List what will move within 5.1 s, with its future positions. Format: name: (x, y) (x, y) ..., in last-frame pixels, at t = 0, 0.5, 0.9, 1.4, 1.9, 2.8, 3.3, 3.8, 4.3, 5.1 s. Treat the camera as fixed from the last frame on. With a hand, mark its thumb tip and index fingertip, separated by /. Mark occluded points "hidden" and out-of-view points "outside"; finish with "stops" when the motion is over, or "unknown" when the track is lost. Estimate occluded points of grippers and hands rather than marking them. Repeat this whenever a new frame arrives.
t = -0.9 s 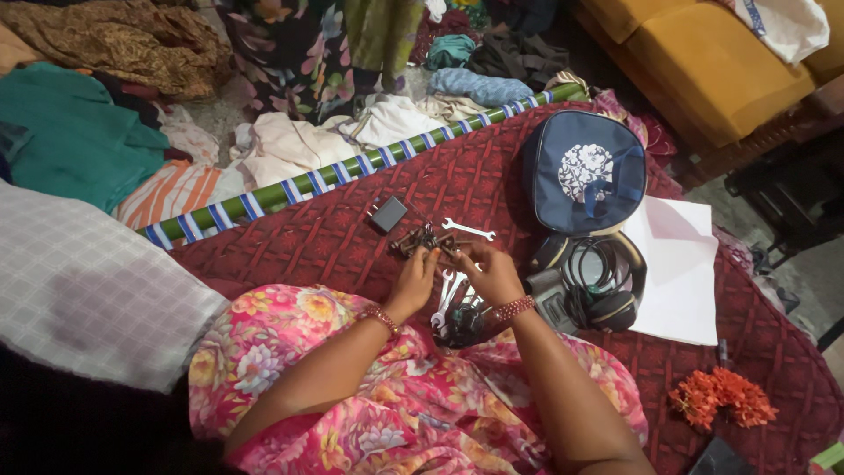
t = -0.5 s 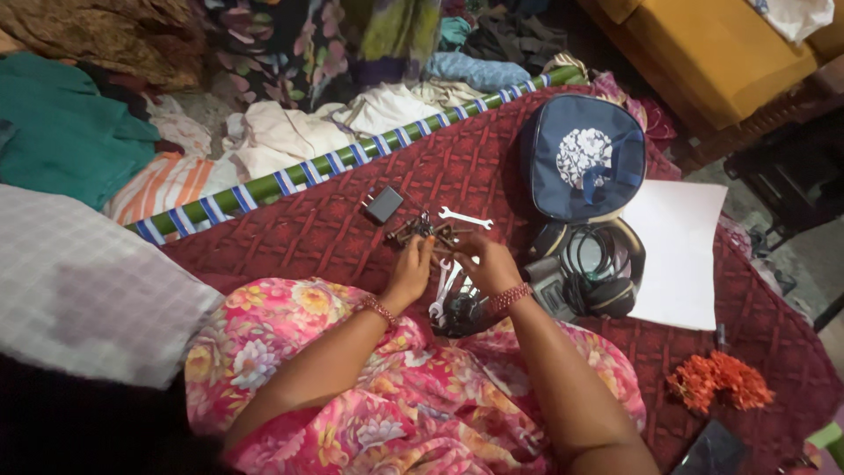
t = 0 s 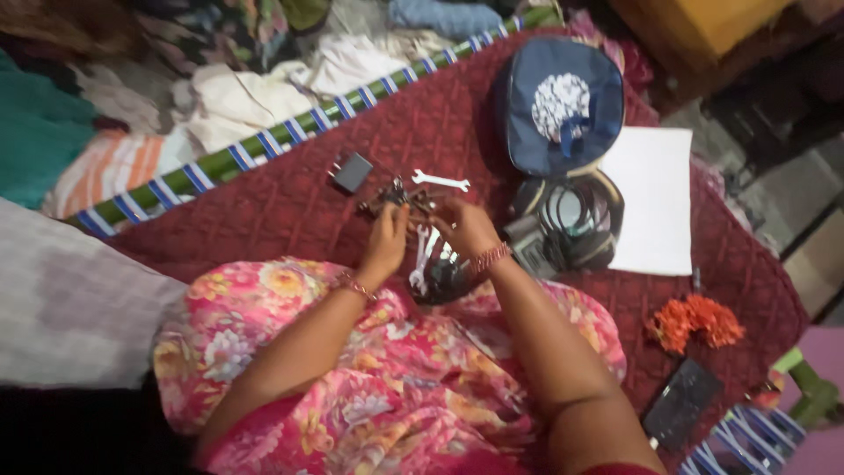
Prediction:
dark metal bolt: (422, 216) hidden hidden hidden (471, 218) (476, 204) (481, 220) (442, 221) (423, 217) (440, 208)
small metal nut: hidden hidden hidden hidden hidden (413, 222) (418, 225) (439, 217) (414, 213) (429, 207)
left hand: (406, 208)/(405, 217) (419, 236)/(416, 223) (423, 284)/(429, 270) (397, 271)/(392, 270) (407, 268)/(404, 258) (411, 232)/(414, 221) (415, 233)/(416, 220) (435, 224)/(432, 213) (413, 214)/(410, 205) (421, 211)/(429, 208)
right hand: (432, 220)/(435, 210) (470, 201)/(476, 195) (470, 201)/(476, 193) (464, 217)/(473, 212) (464, 218)/(471, 208) (473, 208)/(481, 202) (475, 221)/(483, 220) (432, 265)/(426, 246) (436, 238)/(430, 222) (456, 214)/(453, 206)

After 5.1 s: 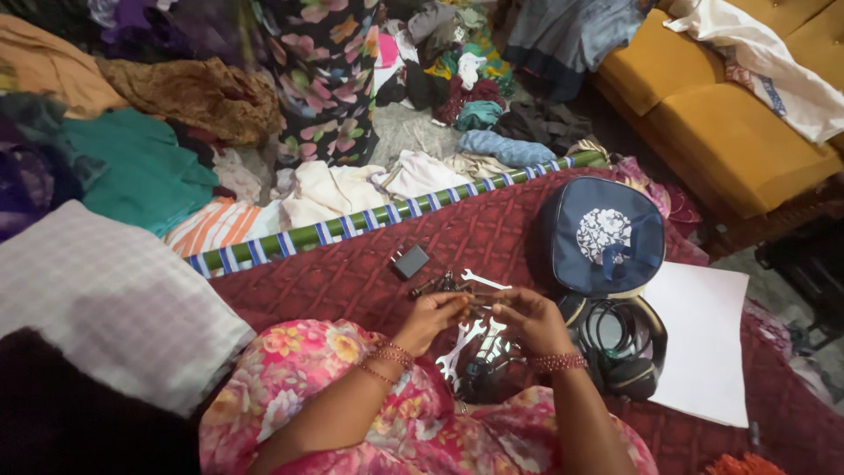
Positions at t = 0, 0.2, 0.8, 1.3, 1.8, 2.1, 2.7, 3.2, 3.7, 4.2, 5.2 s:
left hand: (464, 303)/(472, 301) (464, 303)/(474, 308) (467, 310)/(474, 304) (457, 293)/(463, 303) (462, 291)/(480, 295) (462, 299)/(475, 298) (463, 304)/(471, 307) (463, 307)/(473, 308) (466, 304)/(470, 304) (466, 305)/(469, 304) (475, 316)/(477, 313)
right hand: (497, 308)/(495, 301) (497, 315)/(495, 305) (502, 305)/(500, 307) (485, 317)/(490, 313) (460, 331)/(473, 324) (461, 320)/(479, 306) (470, 317)/(478, 298) (477, 309)/(480, 301) (485, 305)/(492, 301) (486, 315)/(484, 301) (486, 312)/(489, 312)

